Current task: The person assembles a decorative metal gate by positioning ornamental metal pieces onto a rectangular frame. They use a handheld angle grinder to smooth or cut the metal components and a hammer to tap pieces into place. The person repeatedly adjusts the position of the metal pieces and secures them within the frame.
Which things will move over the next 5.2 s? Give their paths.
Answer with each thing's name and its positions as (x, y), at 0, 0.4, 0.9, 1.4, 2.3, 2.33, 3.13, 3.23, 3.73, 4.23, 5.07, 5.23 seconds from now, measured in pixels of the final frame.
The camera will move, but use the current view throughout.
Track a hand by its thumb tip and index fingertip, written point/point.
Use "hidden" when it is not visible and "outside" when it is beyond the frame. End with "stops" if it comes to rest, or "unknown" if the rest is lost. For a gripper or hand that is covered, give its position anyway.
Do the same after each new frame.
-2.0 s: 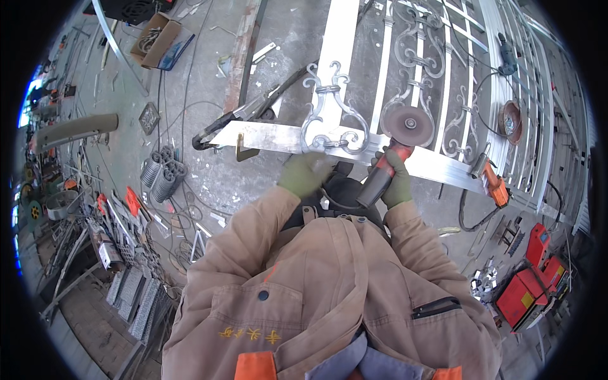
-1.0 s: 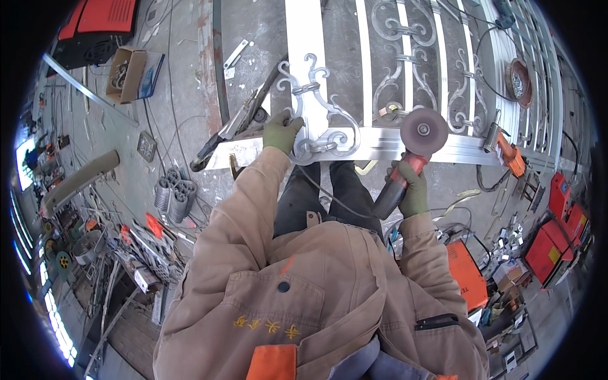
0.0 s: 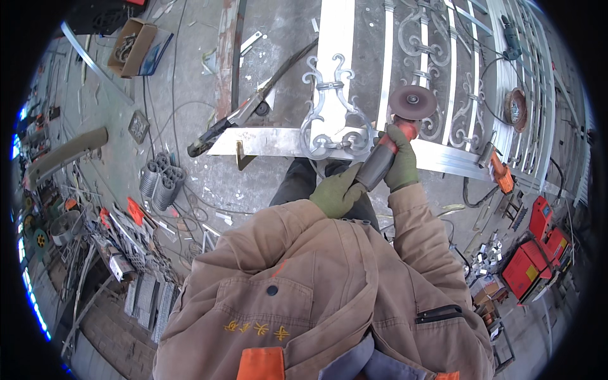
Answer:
red and black angle grinder: (399, 136) (394, 140) (389, 133) (367, 118) (366, 117) (366, 116) (369, 113) (369, 113) (367, 114) (367, 114) (368, 108) (368, 106)
silver ornamental metal scroll: (350, 107) (350, 107) (350, 104) (339, 104) (345, 119) (344, 119) (345, 111) stops
left hand: (358, 187)/(358, 162) (353, 184)/(353, 166) (327, 141)/(319, 125) (325, 110)/(309, 92) (322, 106)/(319, 78) stops
right hand: (390, 128)/(385, 131) (385, 130)/(383, 134) (374, 134)/(383, 130) (352, 130)/(370, 121) (352, 127)/(370, 117) (352, 127)/(369, 117) (356, 123)/(371, 114) (355, 123)/(371, 113) (353, 125)/(368, 115) (354, 126)/(370, 116) (355, 120)/(370, 112) (354, 119)/(370, 110)

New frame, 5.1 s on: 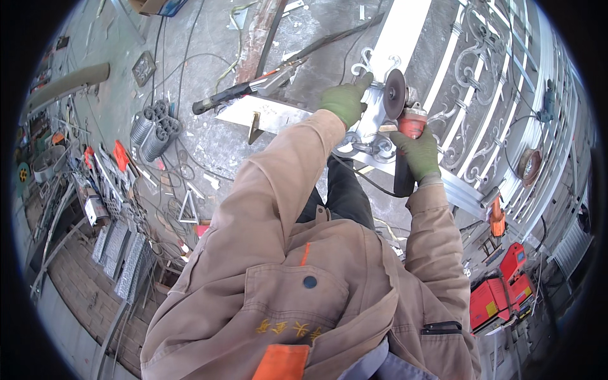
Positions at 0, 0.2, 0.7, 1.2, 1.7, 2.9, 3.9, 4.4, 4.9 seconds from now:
red and black angle grinder: (410, 124) (410, 123) (412, 122) (411, 125) (412, 120) (421, 163) (368, 145) (369, 151) (350, 146)
silver ornamental metal scroll: (363, 104) (363, 104) (366, 104) (366, 103) (366, 103) (349, 105) stops
left hand: (363, 106)/(369, 77) (364, 106)/(368, 77) (365, 107)/(370, 77) (364, 106)/(369, 77) (364, 107)/(369, 78) (372, 181)/(357, 172) (331, 208)/(330, 196) (321, 206)/(317, 195) (313, 209)/(307, 196)
right hand: (395, 133)/(408, 128) (395, 132)/(409, 126) (396, 131)/(412, 124) (394, 134)/(412, 126) (395, 130)/(409, 124) (415, 161)/(410, 153) (361, 136)/(357, 131) (363, 139)/(359, 132) (343, 136)/(343, 131)

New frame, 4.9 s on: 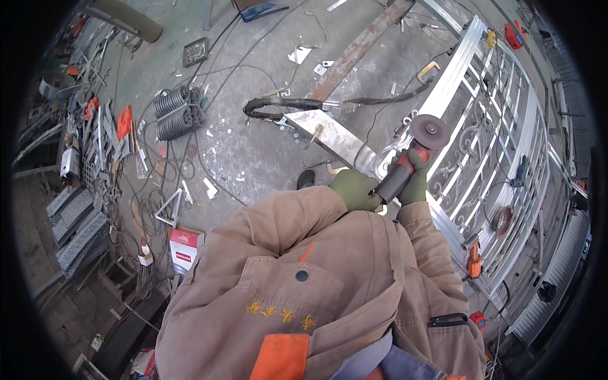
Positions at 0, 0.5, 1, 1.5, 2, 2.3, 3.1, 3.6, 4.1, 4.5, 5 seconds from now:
red and black angle grinder: (413, 158) (419, 147) (420, 149) (419, 99) (437, 94) (440, 97) (434, 91) (437, 95) (443, 99) (442, 99) (422, 108)
silver ornamental metal scroll: hidden hidden hidden (420, 157) (416, 168) (450, 199) (450, 205) (449, 211) (448, 213) (453, 211) (453, 211)
left hand: (375, 199)/(368, 192) (389, 202)/(385, 175) (407, 193)/(401, 185) (412, 130)/(401, 122) (425, 112)/(415, 103) (428, 115)/(418, 106) (422, 108)/(412, 99) (424, 111)/(414, 99) (432, 114)/(421, 106) (431, 113)/(416, 102) (413, 112)/(405, 98)
right hand: (411, 151)/(404, 152) (411, 145)/(407, 142) (408, 151)/(405, 148) (419, 166)/(429, 164) (416, 178)/(423, 171) (446, 207)/(449, 206) (450, 211)/(451, 213) (446, 215)/(447, 219) (443, 218)/(446, 223) (445, 217)/(447, 221) (384, 217)/(383, 219)

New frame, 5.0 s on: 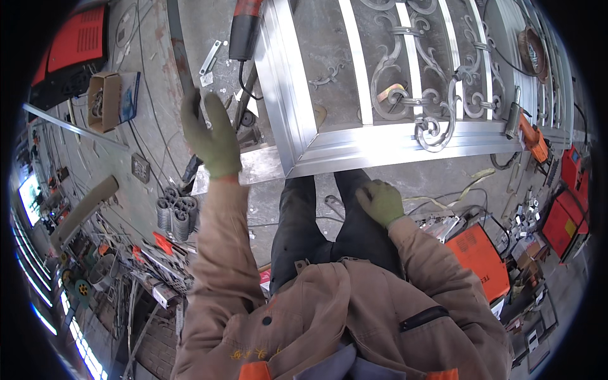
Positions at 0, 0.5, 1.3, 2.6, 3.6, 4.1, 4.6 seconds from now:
silver ornamental metal scroll: (325, 79) (325, 79) (327, 88) (386, 101) (367, 43) (357, 50) (353, 52)
left hand: (215, 96)/(200, 88) (278, 154)/(268, 142) (282, 158)/(268, 143) (352, 112)/(340, 99) (336, 86)/(318, 75) (345, 48)/(327, 37) (344, 51)/(326, 38)
right hand: (359, 191)/(364, 188) (351, 127)/(357, 124) (341, 92)/(345, 85) (402, 69)/(396, 60) (372, 115)/(365, 101) (370, 117)/(361, 102) (367, 114)/(363, 100)

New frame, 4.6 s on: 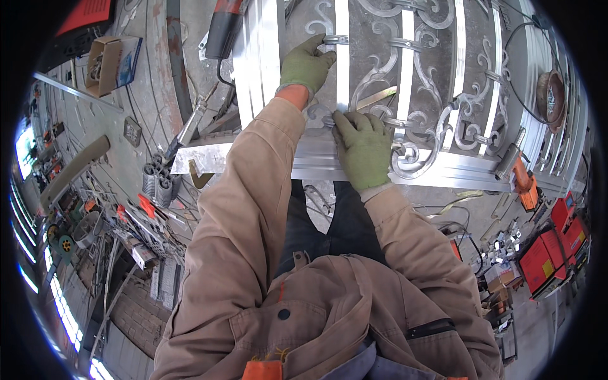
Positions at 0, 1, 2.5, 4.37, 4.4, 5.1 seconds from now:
silver ornamental metal scroll: (320, 74) (317, 85) (316, 81) (295, 74) (298, 74) (303, 72)
left hand: (335, 56)/(320, 37) (346, 40)/(335, 48) (351, 52)/(333, 49) (326, 59)/(301, 41) (326, 61)/(301, 41) (332, 64)/(311, 53)
right hand: (341, 130)/(341, 114) (357, 127)/(355, 108) (343, 126)/(344, 116) (520, 167)/(525, 162) (518, 166)/(524, 162) (535, 28)/(540, 35)

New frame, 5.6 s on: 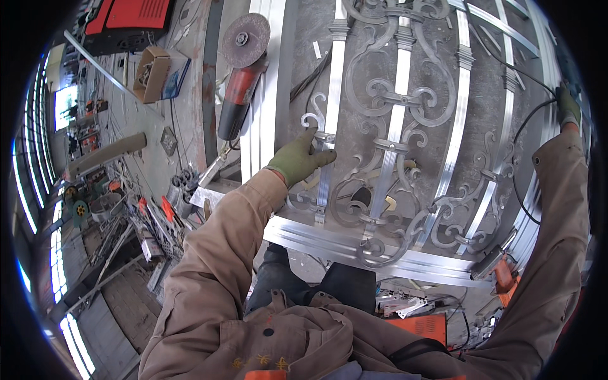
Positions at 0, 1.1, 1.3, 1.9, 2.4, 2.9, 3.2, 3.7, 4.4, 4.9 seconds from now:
silver ornamental metal scroll: (306, 163) (314, 156) (314, 154) (317, 156) (314, 154) (319, 153) (317, 153) (308, 157) (318, 150) (315, 151)
blue corded electric drill: (567, 74) (591, 217) (539, 265) (480, 308) (466, 297) (461, 296) (461, 296) (463, 299) (458, 311) (464, 309)
left hand: (333, 156)/(316, 137) (342, 150)/(323, 124) (344, 148)/(327, 122) (347, 150)/(335, 131) (338, 146)/(328, 126) (315, 129)/(323, 114) (313, 136)/(325, 119) (308, 148)/(308, 140) (312, 133)/(313, 132) (319, 140)/(322, 132)
right hand: (560, 78)/(565, 87) (565, 292)/(565, 225) (505, 330)/(509, 257) (443, 360)/(457, 301) (432, 350)/(445, 294) (429, 347)/(442, 292) (430, 346)/(443, 293) (432, 349)/(438, 301) (426, 353)/(440, 306) (432, 352)/(446, 305)

